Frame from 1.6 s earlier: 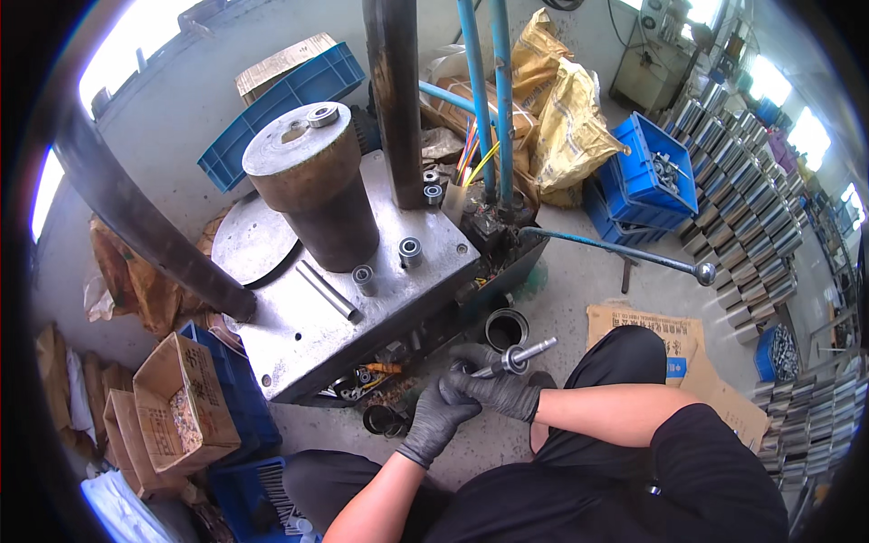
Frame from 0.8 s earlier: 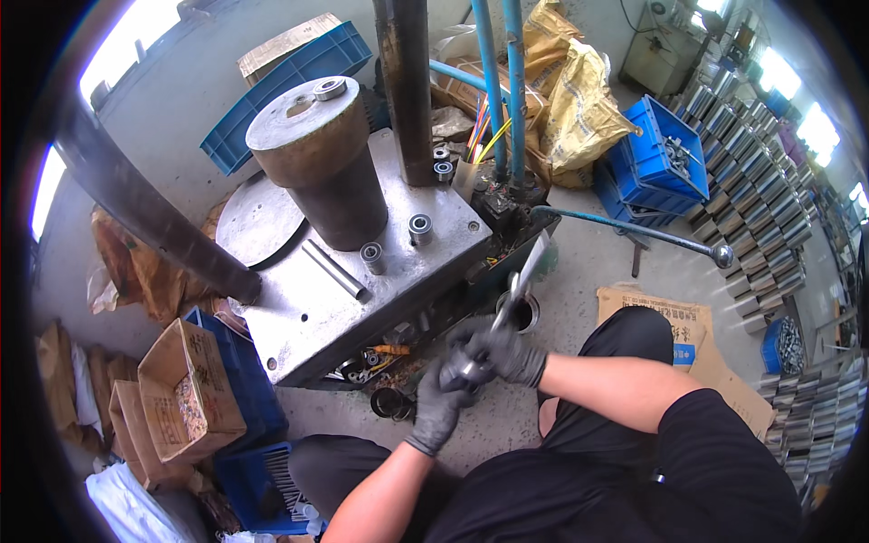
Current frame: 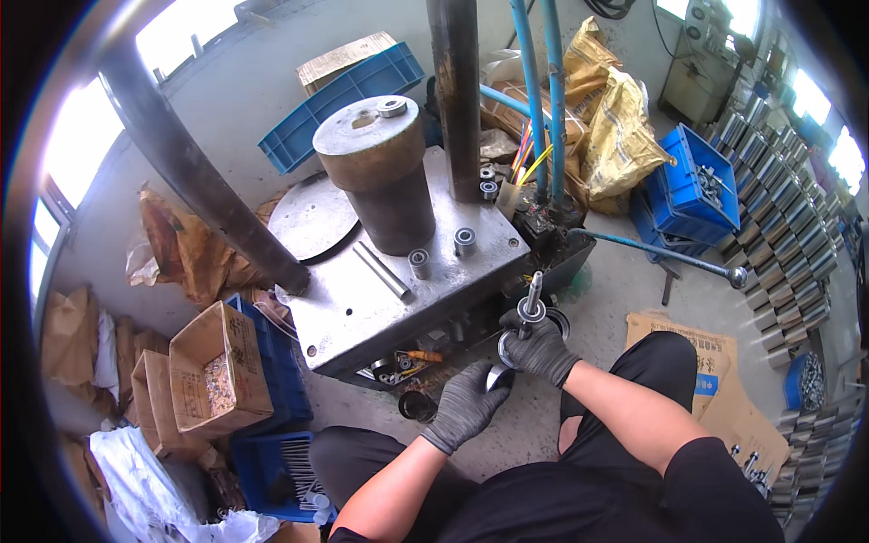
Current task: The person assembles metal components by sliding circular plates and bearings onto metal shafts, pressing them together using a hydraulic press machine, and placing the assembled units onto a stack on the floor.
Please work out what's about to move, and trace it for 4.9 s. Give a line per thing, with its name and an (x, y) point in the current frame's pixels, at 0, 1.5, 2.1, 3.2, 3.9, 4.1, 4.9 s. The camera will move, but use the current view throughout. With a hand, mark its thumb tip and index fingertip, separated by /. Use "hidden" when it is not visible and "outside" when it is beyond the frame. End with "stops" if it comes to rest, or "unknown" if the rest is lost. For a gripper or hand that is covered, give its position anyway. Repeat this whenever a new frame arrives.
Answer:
steel shaft: (530, 312) (488, 338) (426, 320) (324, 293) (246, 147) (246, 83) (324, 41)
spoked circular metal plate: hidden (513, 398) (491, 385) (429, 338) (330, 219) (315, 143) (363, 113)
spoked circular metal plate: (498, 377) (393, 358) stops
left hand: (507, 390)/(498, 369) (506, 389)/(498, 361) (473, 359)/(482, 359) (422, 328)/(416, 317) (326, 196)/(315, 186) (307, 122)/(299, 117) (358, 94)/(345, 94)
right hand: (507, 338)/(503, 324) (492, 375)/(499, 362) (593, 350)/(585, 321) (679, 295)/(656, 279) (676, 292)/(657, 274) (679, 293)/(657, 271) (675, 310)/(660, 291)

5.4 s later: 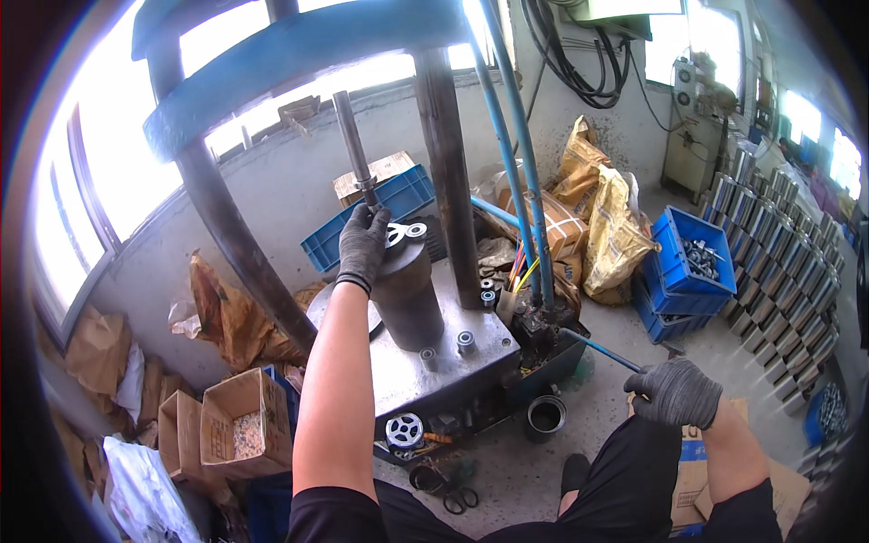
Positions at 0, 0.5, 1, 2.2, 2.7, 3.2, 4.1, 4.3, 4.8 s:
blue press lever with ball knob: (618, 358) (618, 359) (615, 366) (616, 366) (616, 366) (608, 333) (614, 370) (618, 361) (618, 355)
left hand: (383, 212)/(381, 214) (385, 214)/(381, 213) (387, 215)/(376, 203) (384, 213)/(360, 193) (384, 212)/(361, 194) (379, 217)/(364, 200) (371, 199)/(380, 200) (375, 200)/(381, 207) (376, 207)/(380, 209)
right hand: (639, 403)/(638, 392) (644, 401)/(641, 391) (644, 418)/(644, 409) (647, 412)/(645, 403) (646, 411)/(646, 403) (638, 316)/(635, 308) (643, 423)/(643, 416) (645, 404)/(638, 394) (644, 394)/(636, 380)

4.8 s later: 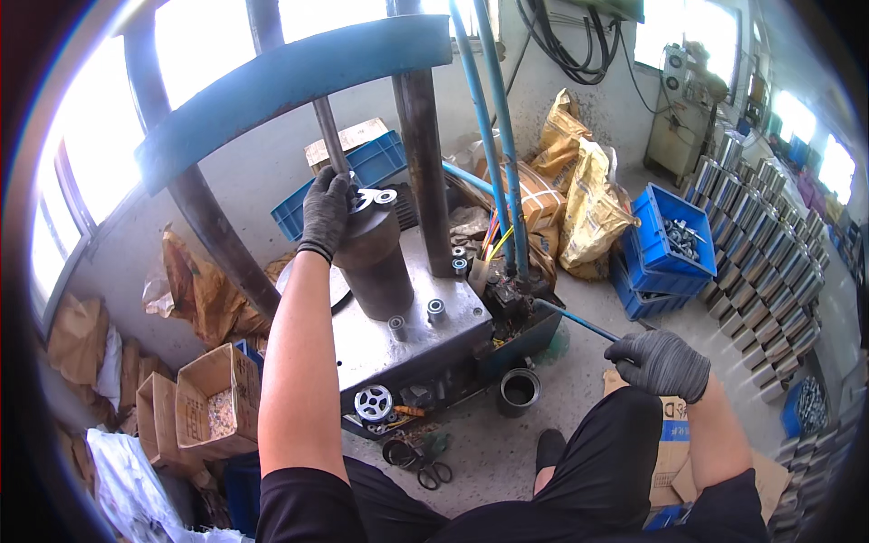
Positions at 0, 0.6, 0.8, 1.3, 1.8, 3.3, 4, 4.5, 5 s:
blue press lever with ball knob: (595, 329) (595, 332) (595, 332) (596, 329) (601, 303) (576, 248) (607, 312) stops
left hand: (346, 171)/(350, 174) (347, 177)/(353, 175) (346, 177)/(352, 173) (348, 178)/(354, 173) (344, 178)/(352, 173) (394, 319)/(389, 309) (411, 339)/(405, 338) (436, 372)/(435, 345) (346, 164)/(335, 169)
right hand: (622, 370)/(613, 356) (623, 375)/(615, 363) (625, 382)/(617, 370) (625, 366)/(616, 351) (626, 275)/(624, 264) (583, 165)/(583, 162) (564, 370)/(557, 354) (452, 400)/(447, 378) (447, 374)/(452, 361)

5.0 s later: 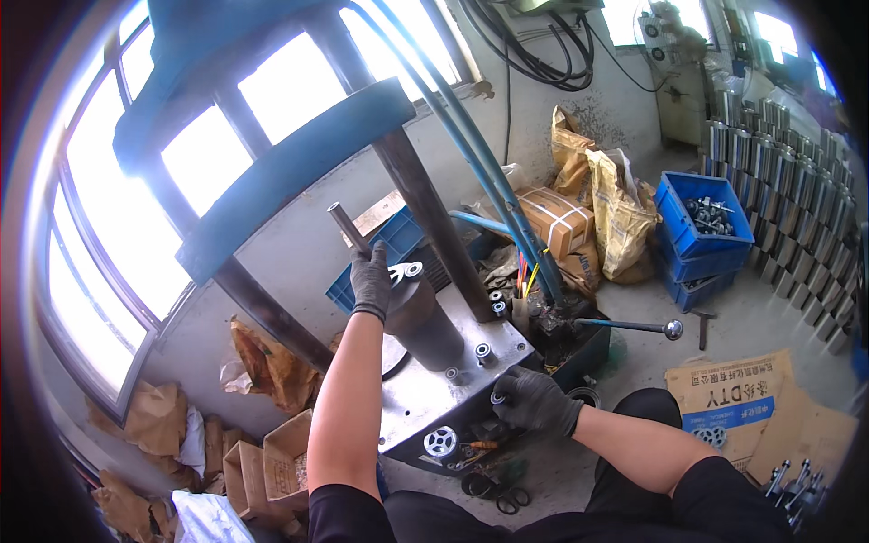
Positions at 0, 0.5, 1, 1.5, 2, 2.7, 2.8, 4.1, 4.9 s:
steel shaft: (360, 244) (370, 243) (379, 245) (338, 290) (343, 281) (349, 249) (348, 249) (372, 218) (371, 218)
spoked circular metal plate: (388, 276) (396, 274) (401, 268) (362, 277) (370, 272) (378, 256) (378, 257) (388, 234) (386, 232)
blue press lever with ball knob: (629, 324) (629, 324) (629, 324) (629, 324) (629, 324) (624, 324) (621, 324) (592, 273) (614, 329)
small steel bearing: (498, 399) (473, 355) (437, 309) (408, 271) stops
left hand: (379, 245)/(372, 249) (374, 262)/(372, 257) (404, 260)/(389, 254) (351, 267)/(335, 272) (364, 262)/(351, 269) (371, 242)/(359, 244) (372, 242)/(361, 243) (388, 223)/(373, 218) (394, 225)/(375, 221)
right hand: (498, 405)/(501, 394) (474, 363)/(471, 351) (418, 270)/(418, 263) (406, 281)/(408, 263) (408, 277)/(409, 254) (648, 345)/(646, 335) (642, 339)/(642, 329) (557, 219)/(572, 216) (629, 361)/(623, 349)

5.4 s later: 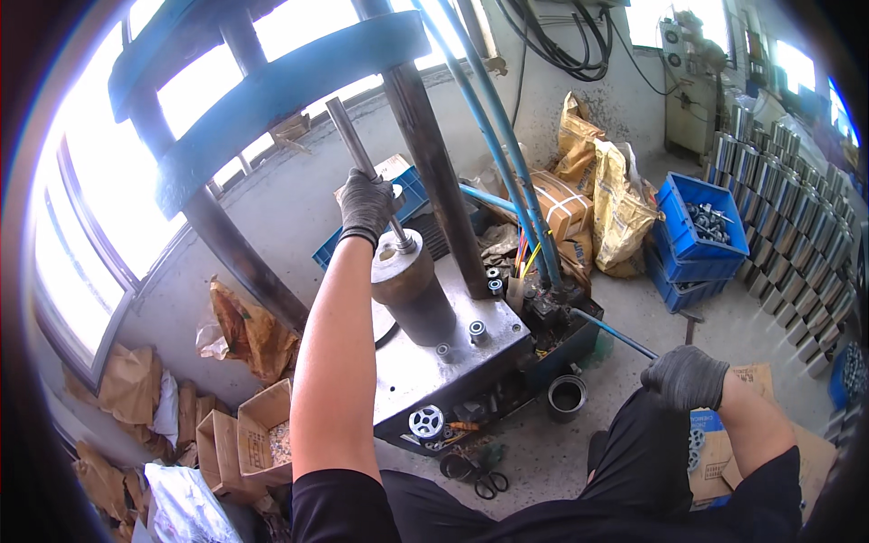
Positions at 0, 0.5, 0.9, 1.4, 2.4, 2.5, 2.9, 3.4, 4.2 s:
blue press lever with ball knob: (623, 338) (626, 338) (623, 331) (619, 288) (625, 335) (625, 333) (622, 333) (628, 337) (620, 310)
right hand: (658, 395)/(657, 387) (659, 392)/(655, 382) (650, 372)/(642, 360) (621, 240)/(615, 224) (651, 376)/(643, 364) (652, 369)/(643, 358) (650, 376)/(641, 365) (656, 382)/(650, 374) (631, 294)/(625, 278)

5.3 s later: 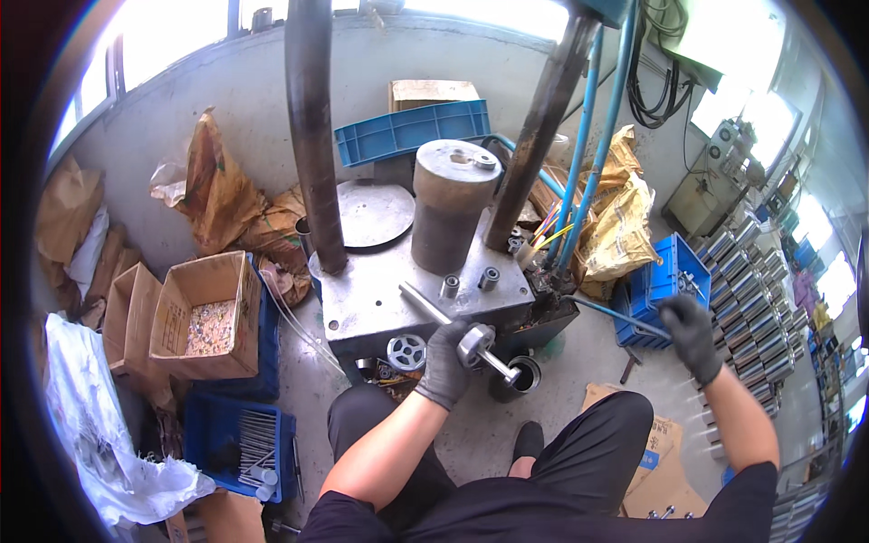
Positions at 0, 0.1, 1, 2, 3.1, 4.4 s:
steel shaft: (459, 333) (458, 322) (468, 386) (732, 438) hidden hidden
spoked circular metal plate: (475, 345) (474, 340) (472, 393) (725, 453) hidden hidden
small steel bearing: (513, 376) (507, 376) (486, 432) (711, 488) hidden hidden
left hand: (462, 324)/(472, 319) (453, 314)/(466, 310) (473, 358)/(478, 368) (484, 389)/(486, 383) (407, 363)/(410, 350) (326, 502)/(317, 498)
right hand: (664, 312)/(664, 305) (670, 335)/(678, 314) (502, 379)/(472, 378) (742, 444)/(730, 435) (703, 414)/(711, 387) (555, 349)/(552, 344)

